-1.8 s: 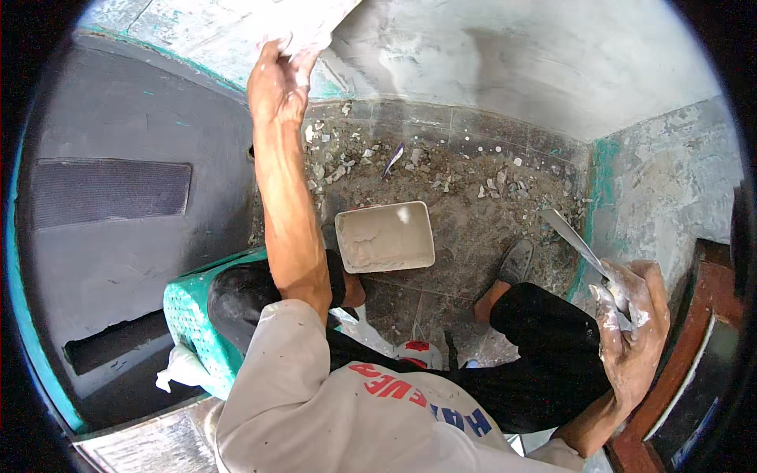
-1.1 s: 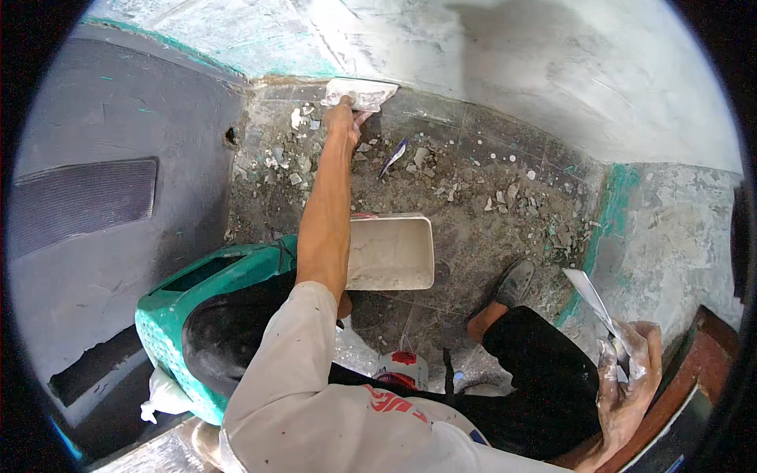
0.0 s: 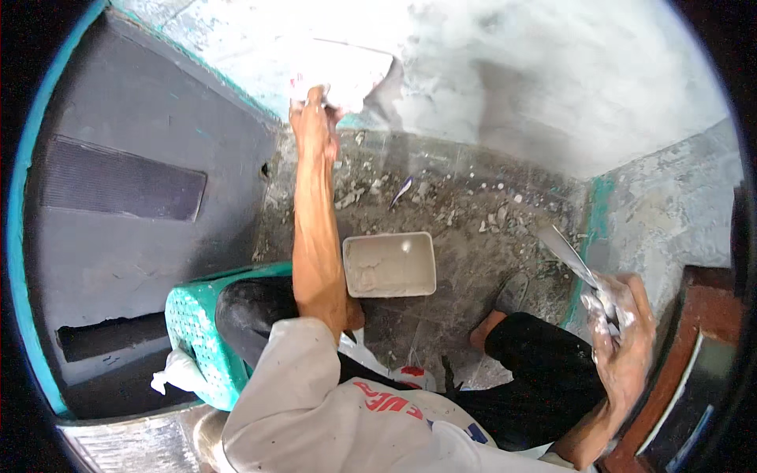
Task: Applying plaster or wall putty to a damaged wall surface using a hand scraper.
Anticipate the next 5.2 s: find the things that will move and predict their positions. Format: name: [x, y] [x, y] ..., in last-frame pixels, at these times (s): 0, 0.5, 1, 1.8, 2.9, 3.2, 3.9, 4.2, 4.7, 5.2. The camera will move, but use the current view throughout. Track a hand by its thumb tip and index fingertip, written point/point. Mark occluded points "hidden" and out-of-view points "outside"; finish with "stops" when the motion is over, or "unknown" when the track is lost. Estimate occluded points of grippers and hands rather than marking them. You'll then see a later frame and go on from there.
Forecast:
wide plastic scraper with red marks: [343, 74] [479, 108] [458, 104] [564, 207] [583, 218] [592, 175] [592, 233] [584, 196] [555, 246] [529, 206]
metal putty knife: [577, 265] [609, 235] [633, 240] [621, 240] [624, 242] [688, 269] [672, 220] [670, 252] [633, 276] [677, 255]
left hand: [324, 87]/[327, 84] [431, 159]/[416, 110] [420, 162]/[390, 108] [523, 267]/[540, 219] [552, 292]/[567, 250] [524, 188]/[571, 170] [524, 237]/[538, 221] [528, 235]/[543, 190] [500, 237]/[533, 184] [461, 201]/[505, 163]
right hand: [599, 307]/[603, 279] [620, 299]/[633, 267] [638, 301]/[653, 275] [622, 295]/[637, 268] [625, 306]/[645, 276] [675, 322]/[689, 291] [663, 290]/[671, 265] [658, 312]/[688, 298] [635, 319]/[650, 321] [661, 306]/[681, 284]

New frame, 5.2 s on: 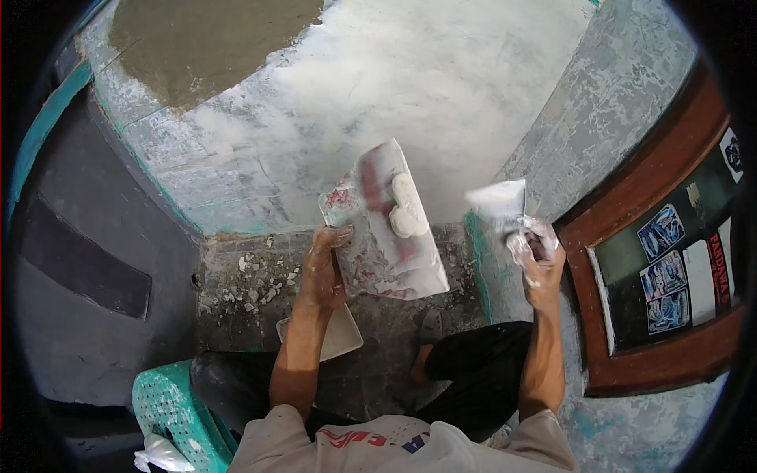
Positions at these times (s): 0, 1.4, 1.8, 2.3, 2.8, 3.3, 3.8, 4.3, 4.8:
wide plastic scraper with red marks: [384, 225] [281, 263] [311, 276] [336, 252] [323, 239] [326, 212] [279, 228] [339, 236] [317, 218]
left hand: [345, 231]/[366, 209] [278, 278]/[275, 274] [302, 312]/[300, 308] [233, 249]/[215, 222] [230, 262]/[202, 233] [241, 269]/[214, 235] [246, 267]/[215, 235] [255, 264]/[217, 237] [258, 269]/[228, 237]
right hand: [513, 241]/[515, 219] [303, 298]/[295, 291] [322, 296]/[320, 290] [341, 259]/[342, 251] [321, 244]/[327, 238] [322, 215]/[324, 211] [286, 237]/[289, 229] [329, 242]/[335, 237] [319, 219]/[323, 215]

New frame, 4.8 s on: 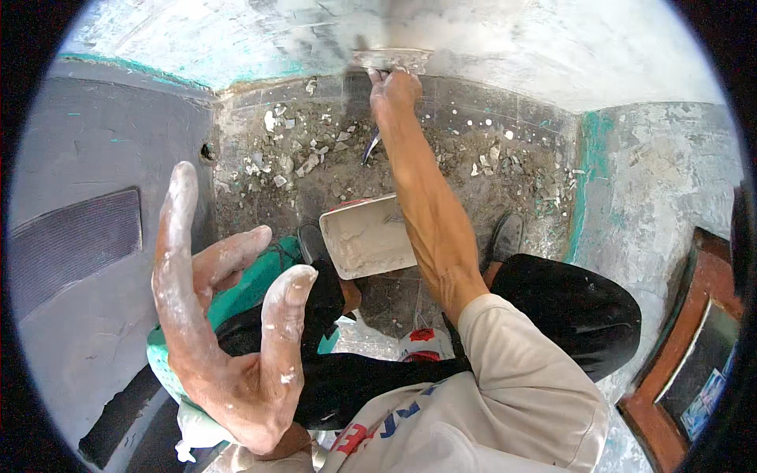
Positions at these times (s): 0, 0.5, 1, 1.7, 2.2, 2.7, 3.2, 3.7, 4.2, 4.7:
wide plastic scraper with red marks: [392, 60] [434, 101] [447, 88] [456, 102] [446, 90] [447, 67] [485, 114] [470, 93] [506, 85] [469, 97]
left hand: [286, 269]/[185, 184] [281, 276]/[180, 197] [306, 249]/[215, 170] [320, 257]/[226, 172] [335, 243]/[240, 164] [335, 265]/[226, 174] [335, 261]/[232, 173] [350, 239]/[264, 161] [345, 250]/[262, 166] [365, 236]/[270, 156]
right hand: [394, 62]/[401, 56] [450, 105]/[447, 96] [455, 89]/[459, 82] [465, 108]/[468, 99] [454, 96]/[457, 87] [460, 76]/[462, 64] [496, 119]/[497, 110] [484, 99]/[484, 89] [520, 105]/[516, 94] [485, 108]/[483, 98]

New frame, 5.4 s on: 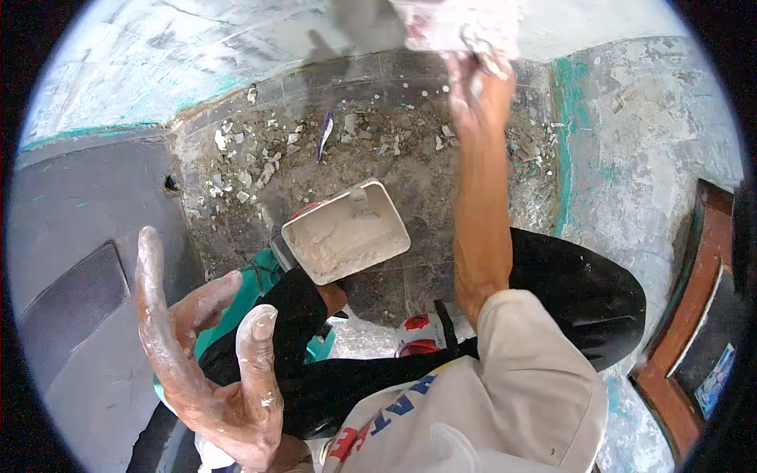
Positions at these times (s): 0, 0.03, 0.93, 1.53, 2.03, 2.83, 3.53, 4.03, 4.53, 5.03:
wide plastic scraper with red marks: [459, 24] [471, 23] [418, 46] [501, 75] [518, 53] [502, 67] [561, 82] [494, 41] [517, 29] [535, 47]
left hand: [246, 310]/[147, 246] [254, 308]/[144, 245] [270, 285]/[174, 216] [279, 278]/[190, 203] [299, 254]/[218, 173] [309, 250]/[238, 170] [310, 261]/[238, 179] [317, 260]/[246, 175] [325, 258]/[257, 174] [342, 258]/[281, 172]
right hand: [476, 40]/[473, 30] [489, 47]/[487, 36] [432, 51]/[430, 40] [514, 87]/[514, 79] [533, 57]/[533, 47] [514, 74]/[514, 69] [572, 93]/[570, 89] [500, 59]/[497, 67] [523, 35]/[520, 45] [527, 54]/[529, 65]

